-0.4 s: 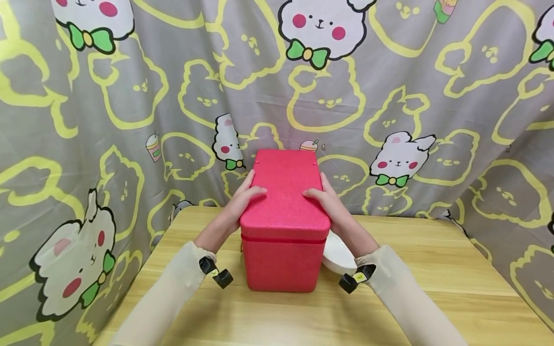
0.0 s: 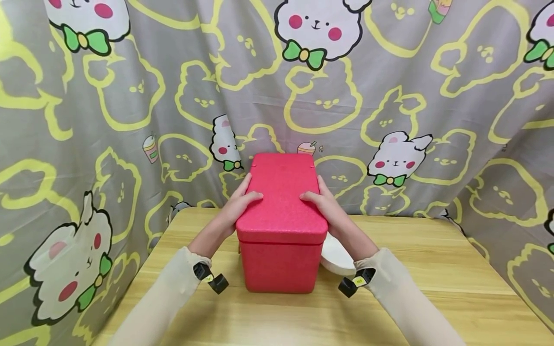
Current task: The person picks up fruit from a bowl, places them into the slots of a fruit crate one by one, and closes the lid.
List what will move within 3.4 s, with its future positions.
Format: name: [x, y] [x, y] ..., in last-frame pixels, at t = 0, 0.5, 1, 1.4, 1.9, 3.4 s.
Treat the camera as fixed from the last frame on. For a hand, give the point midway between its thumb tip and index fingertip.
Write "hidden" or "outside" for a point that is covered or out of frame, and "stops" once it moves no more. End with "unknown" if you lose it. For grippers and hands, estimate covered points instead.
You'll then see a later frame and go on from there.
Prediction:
right hand: [308, 183] [306, 181] [303, 182] [304, 183] [305, 183] [295, 179]

